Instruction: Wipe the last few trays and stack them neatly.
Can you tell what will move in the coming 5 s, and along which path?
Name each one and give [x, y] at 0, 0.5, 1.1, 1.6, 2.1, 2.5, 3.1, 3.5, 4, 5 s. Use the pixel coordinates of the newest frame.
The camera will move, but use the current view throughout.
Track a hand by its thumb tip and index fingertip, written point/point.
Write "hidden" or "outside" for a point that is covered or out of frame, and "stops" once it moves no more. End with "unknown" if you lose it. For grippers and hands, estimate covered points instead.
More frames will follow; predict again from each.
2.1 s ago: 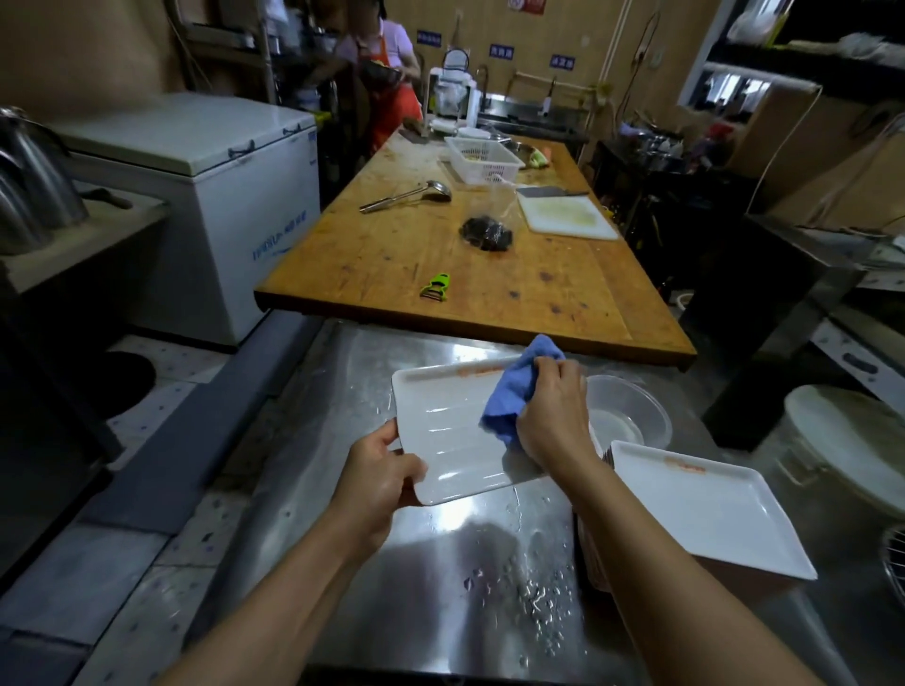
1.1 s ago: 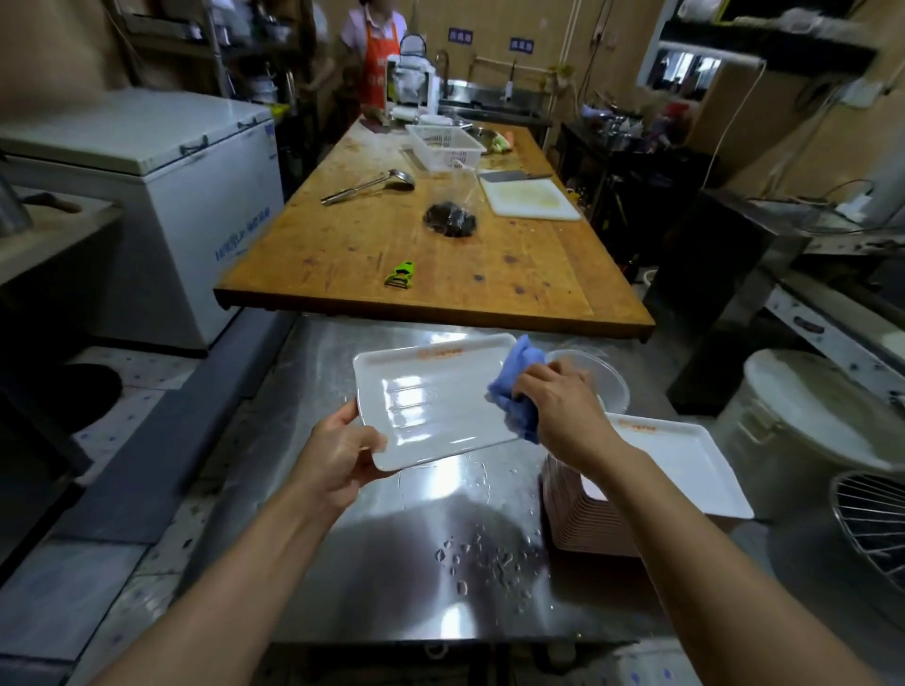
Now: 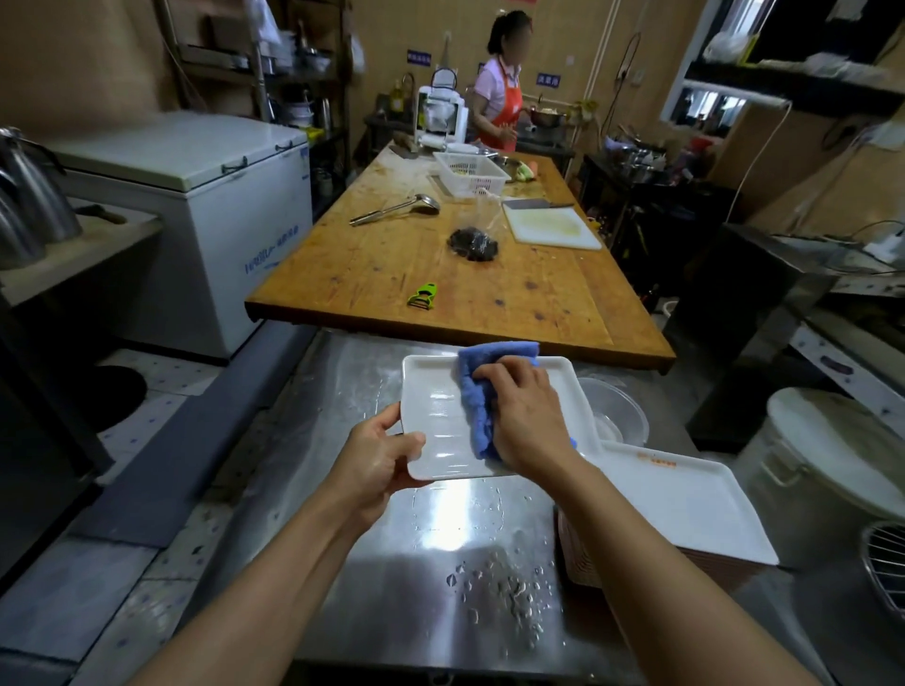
white rectangular tray with red underside: [488, 417] [493, 420] [512, 400] [526, 394] [489, 408] [454, 377] [486, 400] [462, 404] [465, 442] [430, 423]
blue cloth: [488, 385] [554, 397] [593, 414] [548, 436] [538, 397] [527, 414] [571, 385] [500, 459] [463, 423] [489, 438]
left hand: [424, 448]/[437, 410] [422, 455]/[433, 404] [450, 443]/[443, 391] [488, 449]/[476, 415] [439, 380]/[454, 396] [403, 388]/[412, 382] [451, 354]/[471, 402] [441, 390]/[453, 385] [454, 409]/[479, 399] [402, 392]/[420, 385]
right hand: [483, 394]/[478, 374] [568, 391]/[566, 375] [596, 423]/[622, 419] [559, 432]/[591, 437] [541, 399]/[559, 378] [534, 405]/[560, 403] [560, 403]/[587, 387] [524, 487]/[513, 433] [472, 436]/[457, 386] [506, 441]/[492, 411]

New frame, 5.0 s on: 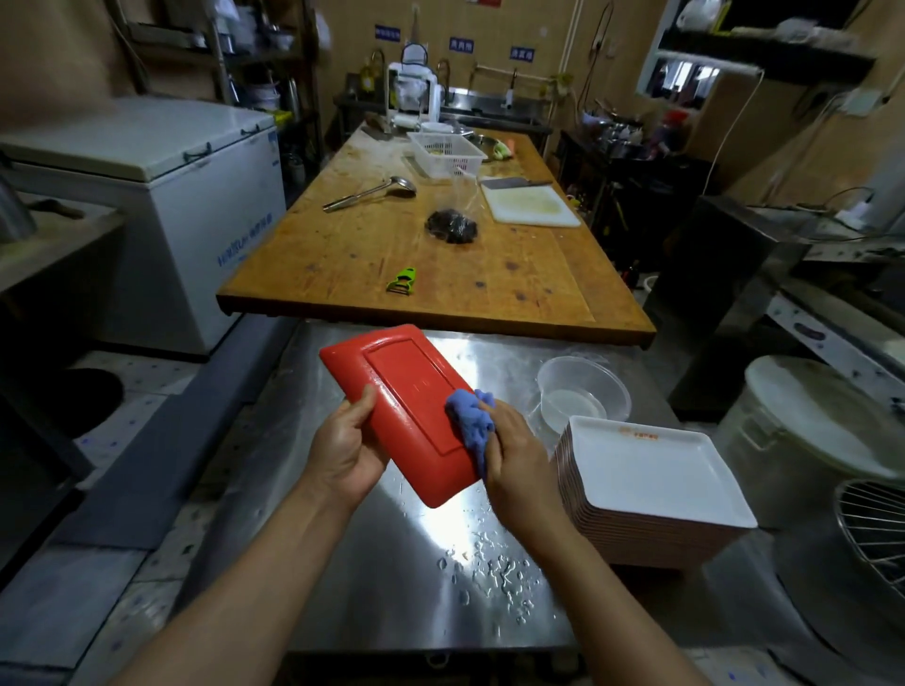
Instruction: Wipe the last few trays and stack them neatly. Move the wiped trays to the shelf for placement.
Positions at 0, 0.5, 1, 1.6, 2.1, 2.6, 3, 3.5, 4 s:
white rectangular tray with red underside: [410, 410] [386, 406] [309, 423] [268, 445] [414, 395] [570, 425] [665, 451] [655, 460] [652, 467]
blue cloth: [471, 421] [440, 434] [459, 488] [385, 545] stops
left hand: [379, 380]/[398, 371] [348, 384]/[370, 374] [263, 407]/[280, 393] [235, 429]/[246, 414] [397, 416]/[411, 394] [564, 484]/[581, 438] [585, 438]/[552, 418] [579, 472]/[569, 448] [587, 456]/[556, 450]
right hand: [488, 423]/[473, 394] [460, 456]/[439, 409] [463, 451]/[468, 446] [403, 502]/[400, 481] [497, 361]/[474, 392] [653, 443]/[646, 442] [750, 474]/[741, 468] [725, 466]/[717, 464] [729, 456]/[714, 480]

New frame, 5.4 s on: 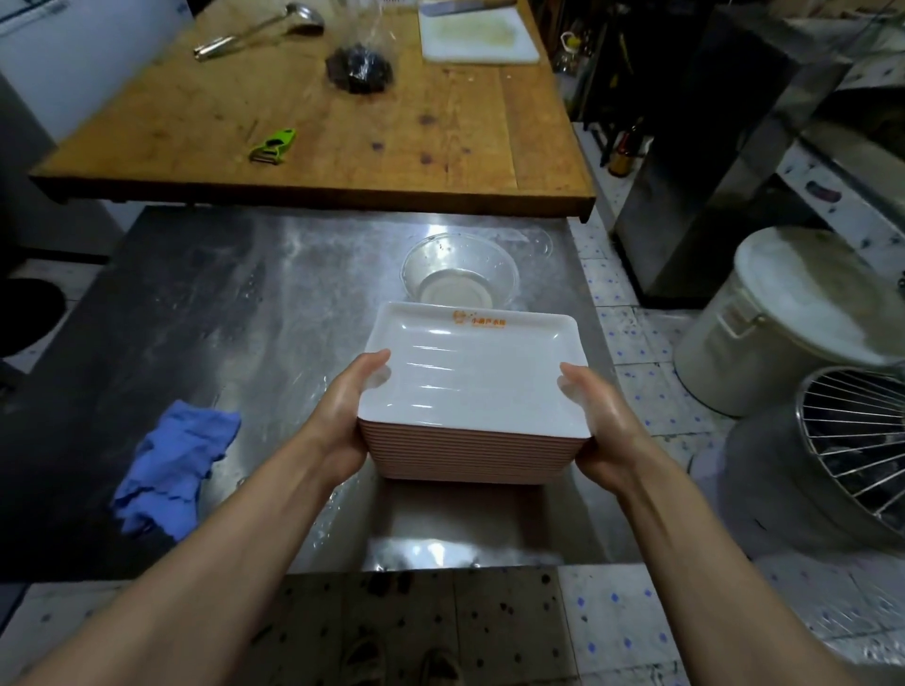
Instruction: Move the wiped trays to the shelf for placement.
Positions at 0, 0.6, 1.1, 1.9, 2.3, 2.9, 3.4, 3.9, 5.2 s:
white rectangular tray with red underside: [475, 371] [456, 360] [433, 369] [435, 370] [433, 371] [383, 390] [123, 452] outside outside
blue cloth: [174, 470] [174, 470] [174, 470] [174, 470] [174, 470] [174, 470] [174, 470] [174, 470] [137, 480]
stack of red-and-white rectangular trays: [475, 397] [457, 385] [435, 392] [436, 392] [436, 393] [389, 409] [144, 470] outside outside
left hand: [392, 354]/[416, 363] [372, 347]/[398, 358] [349, 366]/[378, 374] [355, 373]/[369, 383] [356, 381]/[374, 382] [297, 413]/[324, 409] outside/[39, 487] outside outside
right hand: [553, 366]/[527, 369] [533, 373]/[509, 373] [507, 386]/[488, 381] [516, 373]/[493, 370] [509, 393]/[499, 382] [476, 406]/[459, 395] [230, 439]/[236, 437] outside [146, 447]/[149, 436]

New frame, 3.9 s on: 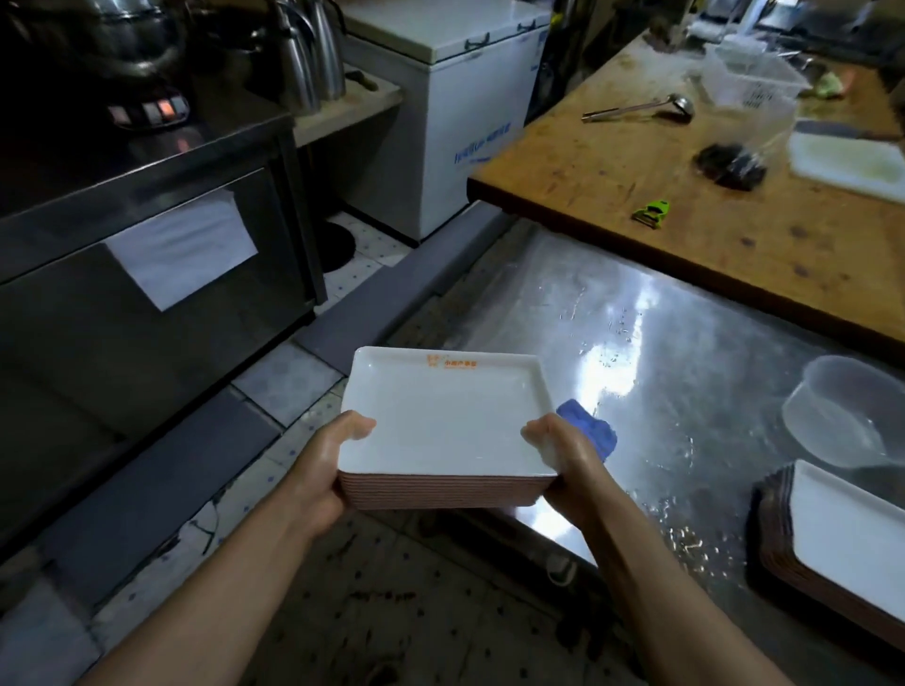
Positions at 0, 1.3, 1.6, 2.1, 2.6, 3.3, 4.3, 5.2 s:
white rectangular tray with red underside: [447, 412] [423, 421] [424, 419] [420, 419] [424, 419] [424, 419] [425, 409] [276, 216]
blue cloth: [588, 430] [550, 452] [524, 365] [480, 368] [554, 432] [578, 442] [578, 442] hidden
stack of red-and-white rectangular trays: [447, 430] [423, 433] [425, 430] [421, 429] [425, 431] [425, 430] [427, 420] [280, 242]
left hand: [375, 425]/[397, 413] [354, 440]/[371, 422] [358, 440]/[375, 426] [355, 441]/[371, 423] [356, 442]/[373, 428] [360, 426]/[375, 418] [347, 410]/[373, 408] [156, 192]/[203, 207]
right hand: [528, 438]/[547, 441] [568, 431]/[561, 421] [536, 364]/[520, 349] [484, 369]/[481, 356] [565, 401]/[555, 394] [509, 402]/[502, 419] [499, 413]/[498, 422] [378, 212]/[369, 236]

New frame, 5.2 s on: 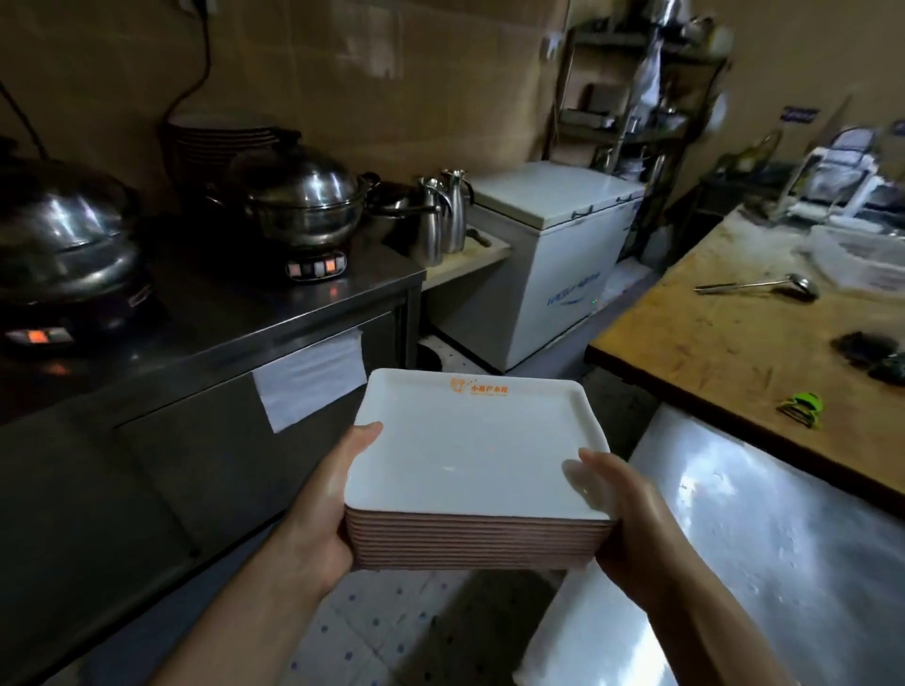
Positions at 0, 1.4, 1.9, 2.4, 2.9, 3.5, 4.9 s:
white rectangular tray with red underside: [479, 444] [541, 195] [597, 178] [642, 160] [667, 149] [703, 144] [707, 127]
stack of red-and-white rectangular trays: [479, 472] [536, 203] [593, 184] [638, 166] [663, 154] [701, 149] [706, 131]
left hand: [387, 425]/[420, 437] [511, 176]/[521, 187] [571, 161]/[580, 171] [620, 148]/[626, 154] [647, 139]/[654, 143] [687, 134]/[689, 143] [694, 124]/[699, 126]
right hand: [576, 446]/[555, 461] [575, 200]/[568, 215] [625, 184]/[616, 197] [667, 166]/[658, 174] [688, 155]/[681, 162] [722, 148]/[717, 153] [721, 130]/[717, 131]

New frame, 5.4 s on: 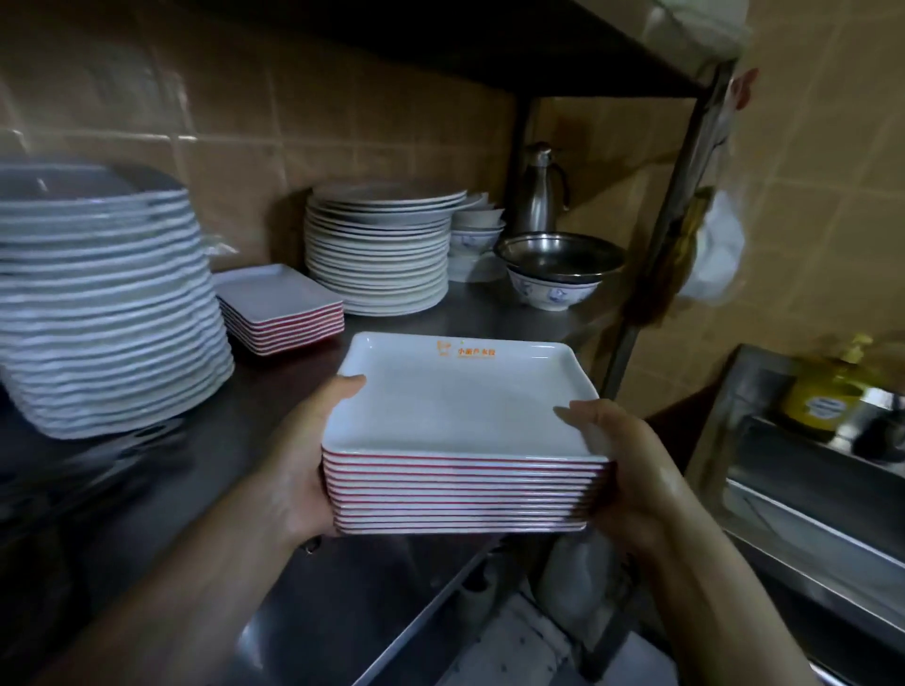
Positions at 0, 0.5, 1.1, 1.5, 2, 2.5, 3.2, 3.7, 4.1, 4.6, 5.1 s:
white rectangular tray with red underside: [464, 396] [376, 322] [355, 331] [354, 329] [360, 327] [362, 326] [363, 328] [363, 332] [372, 329] [363, 331] [370, 265]
stack of red-and-white rectangular trays: [464, 436] [386, 354] [366, 364] [365, 363] [375, 362] [383, 358] [386, 359] [380, 368] [387, 364] [379, 365] [386, 307]
left hand: [376, 379]/[407, 409] [300, 320]/[316, 349] [279, 339]/[287, 366] [281, 333]/[294, 360] [252, 326]/[287, 342] [370, 333]/[329, 371] [374, 345]/[336, 378] [342, 367]/[350, 362] [344, 349]/[366, 357] [346, 374]/[369, 373] [340, 299]/[366, 297]
right hand: [559, 411]/[533, 411] [442, 313]/[422, 321] [419, 317]/[405, 322] [418, 316]/[400, 327] [423, 307]/[411, 348] [389, 263]/[381, 295] [400, 313]/[388, 322] [412, 345]/[393, 355] [411, 304]/[378, 342] [399, 338]/[384, 343] [412, 277]/[378, 276]

